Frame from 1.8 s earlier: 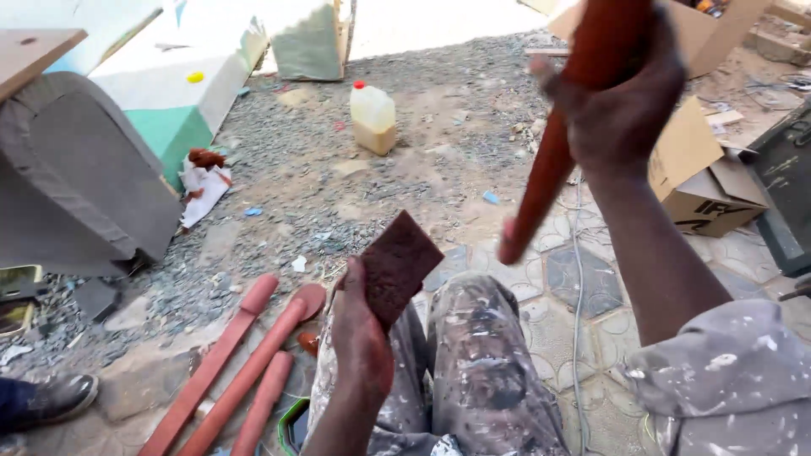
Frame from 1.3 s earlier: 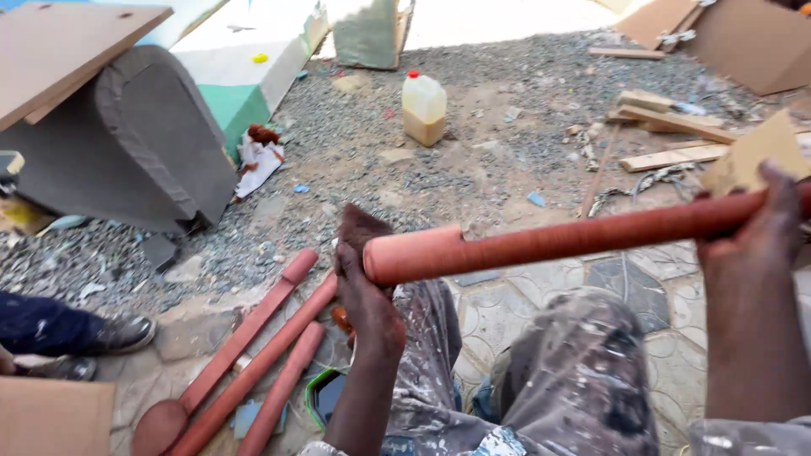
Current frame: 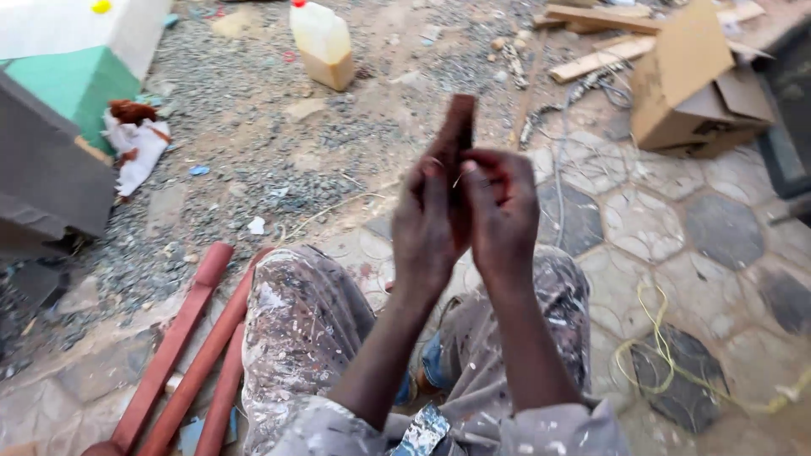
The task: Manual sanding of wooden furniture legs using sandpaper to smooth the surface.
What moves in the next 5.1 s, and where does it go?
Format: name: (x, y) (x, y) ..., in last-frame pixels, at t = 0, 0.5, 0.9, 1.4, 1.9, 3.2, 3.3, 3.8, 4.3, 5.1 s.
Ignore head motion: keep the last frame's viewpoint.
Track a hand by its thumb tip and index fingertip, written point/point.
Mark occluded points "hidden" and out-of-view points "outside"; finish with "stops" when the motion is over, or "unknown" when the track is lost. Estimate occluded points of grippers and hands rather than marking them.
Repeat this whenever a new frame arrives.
red wooden furniture leg with disc end: (459, 209) (522, 220) (474, 222) (431, 214) (434, 227) (396, 269) (403, 260) (453, 241) (443, 258) (463, 247)
dark red-brown sanding pad: (456, 133) (516, 176) (456, 188) (413, 167) (408, 209) (417, 175) (410, 191) (446, 191) (505, 182) (492, 205)
left hand: (440, 163)/(443, 156) (517, 232)/(511, 187) (448, 225)/(457, 188) (406, 204)/(413, 176) (410, 236)/(420, 211) (451, 237)/(433, 182) (454, 254)/(447, 204) (419, 218)/(441, 193) (527, 232)/(511, 180) (512, 252)/(504, 213)
right hand: (460, 169)/(466, 153) (542, 179)/(547, 130) (485, 173)/(473, 116) (433, 141)/(465, 139) (452, 172)/(447, 168) (462, 166)/(455, 136) (466, 162)/(462, 131) (471, 197)/(463, 121) (535, 183)/(527, 147) (573, 175)/(549, 158)

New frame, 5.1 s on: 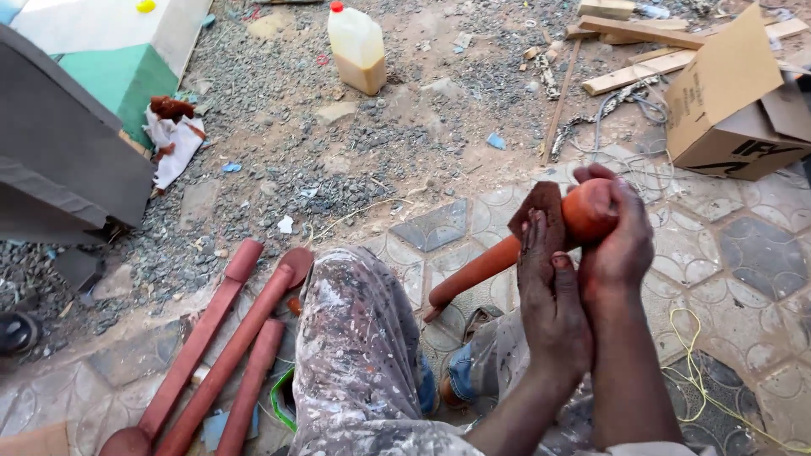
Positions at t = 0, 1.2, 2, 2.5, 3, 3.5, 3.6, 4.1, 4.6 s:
red wooden furniture leg with disc end: (504, 253) (475, 230) (501, 273) (441, 271) (481, 262) (488, 272) (488, 271) (483, 268) (496, 271)
dark red-brown sanding pad: (539, 213) (455, 127) (420, 235) (495, 187) (563, 250) (567, 233) (555, 189) (558, 216) (507, 319)
left hand: (560, 260)/(549, 222) (398, 136)/(442, 135) (387, 222)/(406, 232) (513, 222)/(508, 190) (579, 317)/(560, 255) (599, 278)/(567, 227) (586, 220)/(551, 184) (579, 242)/(553, 205) (489, 328)/(508, 317)
right hand: (621, 187)/(595, 169) (724, 336)/(669, 296) (565, 198)/(572, 186) (514, 247)/(516, 219) (574, 215)/(553, 200) (595, 211)/(561, 210) (595, 212)/(554, 205) (574, 223)/(555, 209) (618, 215)/(591, 199)

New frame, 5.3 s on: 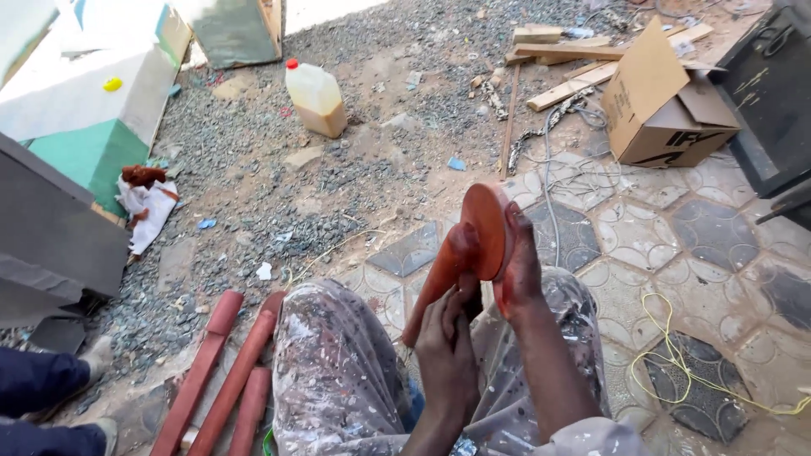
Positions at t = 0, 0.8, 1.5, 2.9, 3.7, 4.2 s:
red wooden furniture leg with disc end: (442, 272) (455, 284) (483, 279) (449, 286) (452, 267) (452, 305)
dark red-brown sanding pad: (468, 298) (419, 250) (470, 267) (452, 225) (446, 198) (449, 199)
left hand: (464, 315)/(459, 292) (414, 270)/(409, 247) (457, 267)/(463, 254) (445, 264)/(461, 239) (446, 227)/(454, 198) (455, 244)/(458, 200)
right hand: (517, 213)/(492, 200) (541, 217)/(529, 221) (534, 235)/(505, 237) (458, 268)/(435, 231) (443, 274)/(433, 210) (448, 265)/(434, 212)

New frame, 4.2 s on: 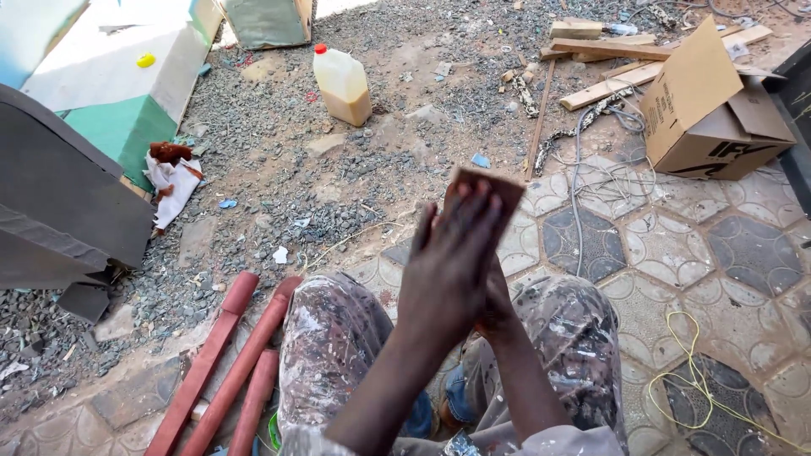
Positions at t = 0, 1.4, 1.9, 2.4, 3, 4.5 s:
red wooden furniture leg with disc end: (479, 310) (467, 279) (462, 284) (488, 255) (485, 290) (488, 297)
dark red-brown sanding pad: (487, 200) (487, 330) (507, 324) (431, 256) (424, 321) (450, 280)
left hand: (489, 249)/(497, 202) (469, 328)/(479, 315) (485, 309)/(507, 299) (437, 284)/(419, 232) (411, 343)/(408, 312) (442, 311)/(440, 280)
right hand: (478, 269)/(465, 211) (551, 219)/(538, 204) (540, 230)/(530, 206) (542, 219)/(531, 202) (577, 230)/(552, 215) (570, 239)/(543, 227)

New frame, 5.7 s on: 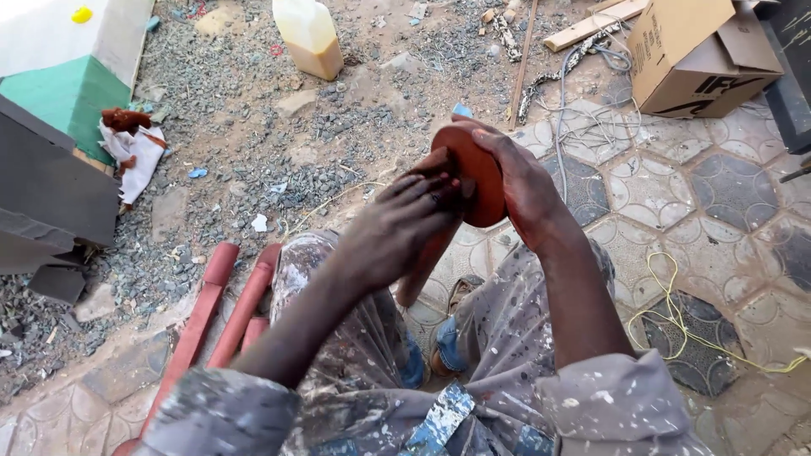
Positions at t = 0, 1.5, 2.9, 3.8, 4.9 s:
red wooden furniture leg with disc end: (444, 234) (439, 209) (459, 200) (441, 230) (459, 242)
dark red-brown sanding pad: (444, 177) (410, 264) (437, 243) (433, 139) (464, 199)
left hand: (445, 222)/(459, 216) (395, 269)/(395, 248) (401, 261)/(409, 228) (416, 144)/(418, 136) (437, 204)/(447, 167)
right hand: (481, 135)/(454, 122) (491, 111)/(464, 89) (501, 127)/(471, 112) (467, 165)/(465, 128) (532, 150)/(513, 150)

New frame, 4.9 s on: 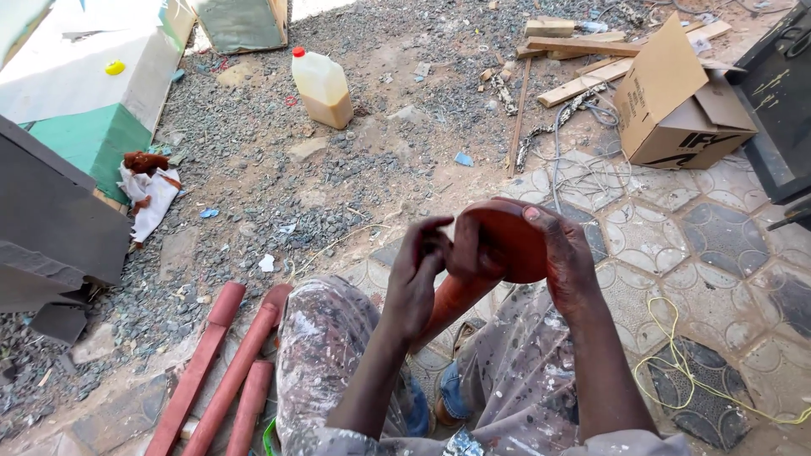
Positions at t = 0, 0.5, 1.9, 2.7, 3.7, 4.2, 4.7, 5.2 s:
red wooden furniture leg with disc end: (463, 288) (487, 262) (468, 261) (460, 274) (547, 312) (507, 333) (496, 316) (495, 323)
dark red-brown sanding pad: (466, 247) (474, 261) (427, 300) (412, 298) (508, 289) (429, 309) (222, 289) (244, 296)
left hand: (441, 252)/(451, 218) (465, 266)/(469, 239) (433, 301)/(432, 296) (416, 301)/(420, 286) (537, 344)/(534, 287) (460, 338)/(460, 300) (236, 301)/(214, 268) (266, 318)/(248, 280)
right hand: (527, 205)/(510, 203) (516, 209)/(495, 206) (555, 182)/(542, 163) (486, 284)/(496, 264) (669, 343)/(631, 310) (616, 386)/(594, 377) (413, 337)/(419, 275) (413, 340)/(411, 306)

